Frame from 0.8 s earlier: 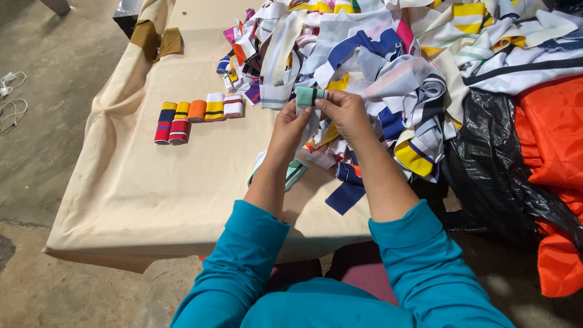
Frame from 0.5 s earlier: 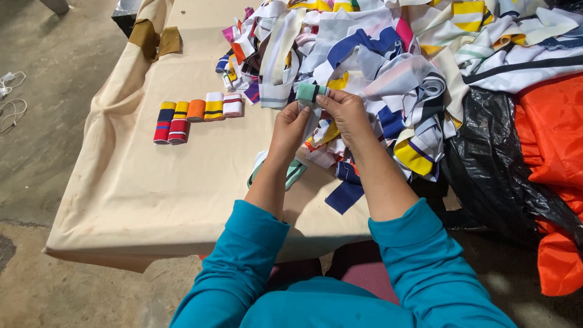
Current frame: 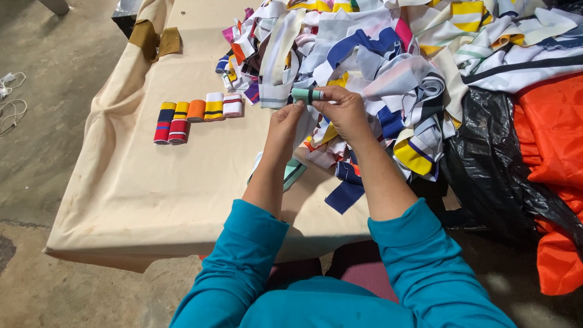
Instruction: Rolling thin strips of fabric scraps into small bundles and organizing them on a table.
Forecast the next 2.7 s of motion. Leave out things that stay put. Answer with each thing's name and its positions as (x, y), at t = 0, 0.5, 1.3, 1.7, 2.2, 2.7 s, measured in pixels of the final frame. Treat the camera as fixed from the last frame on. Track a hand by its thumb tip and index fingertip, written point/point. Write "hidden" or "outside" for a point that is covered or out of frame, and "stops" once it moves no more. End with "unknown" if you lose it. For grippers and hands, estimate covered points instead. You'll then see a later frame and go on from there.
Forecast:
left hand: (307, 100)/(314, 107) (291, 89)/(309, 98) (310, 106)/(311, 94) (309, 104)/(316, 112) (294, 102)/(307, 111) (306, 105)/(315, 102)
right hand: (311, 102)/(311, 91) (319, 108)/(307, 95) (316, 104)/(313, 100) (314, 100)/(313, 92) (315, 108)/(307, 97) (322, 94)/(318, 74)

